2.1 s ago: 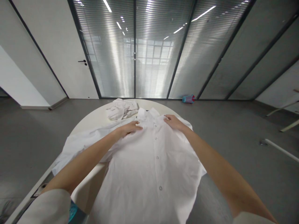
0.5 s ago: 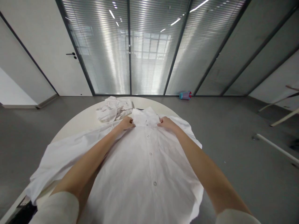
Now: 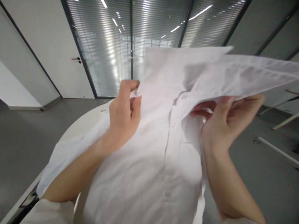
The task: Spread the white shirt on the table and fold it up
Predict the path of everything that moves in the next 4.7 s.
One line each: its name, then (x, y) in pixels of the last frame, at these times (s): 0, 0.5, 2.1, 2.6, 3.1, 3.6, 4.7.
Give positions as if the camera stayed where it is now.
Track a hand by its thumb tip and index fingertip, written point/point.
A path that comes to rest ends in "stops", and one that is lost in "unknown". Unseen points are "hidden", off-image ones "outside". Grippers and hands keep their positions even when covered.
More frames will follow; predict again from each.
white button-up shirt: (154, 149) (147, 164) (155, 166) (154, 177) (164, 206) (150, 182) (153, 195)
left hand: (136, 96)/(138, 88) (136, 119)/(133, 113) (147, 185)/(155, 179) unknown
right hand: (226, 97)/(230, 93) (157, 115)/(158, 115) (206, 135)/(208, 133) outside/(191, 222) outside (197, 219)/(191, 214) outside

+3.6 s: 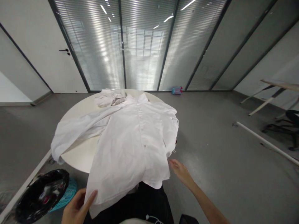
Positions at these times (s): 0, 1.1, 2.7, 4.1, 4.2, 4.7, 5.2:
white button-up shirt: (135, 138) (136, 145) (128, 123) stops
pinkish off-white shirt: (110, 98) (110, 98) (110, 98) (107, 94) (106, 93) (94, 52) (125, 112)
left hand: (96, 193)/(93, 192) (93, 201)/(94, 196) unknown
right hand: (169, 163)/(167, 164) (181, 172)/(182, 169) (102, 119)/(101, 114) (128, 113)/(131, 107) (128, 112)/(131, 107) (123, 107)/(126, 102) (139, 104)/(133, 108)

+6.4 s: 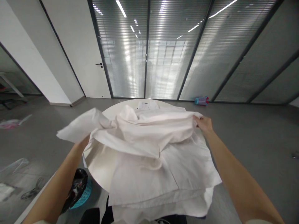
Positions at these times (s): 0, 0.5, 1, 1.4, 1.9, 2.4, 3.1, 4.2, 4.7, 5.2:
pinkish off-white shirt: (143, 134) (138, 149) (146, 160) (153, 159) (151, 171) (156, 186) (168, 179) (174, 178) (258, 76) hidden
right hand: (195, 112)/(197, 115) (157, 137)/(157, 136) (170, 175)/(172, 179) (182, 153)/(179, 140) (188, 169)/(186, 172) (195, 161)/(196, 147) unknown

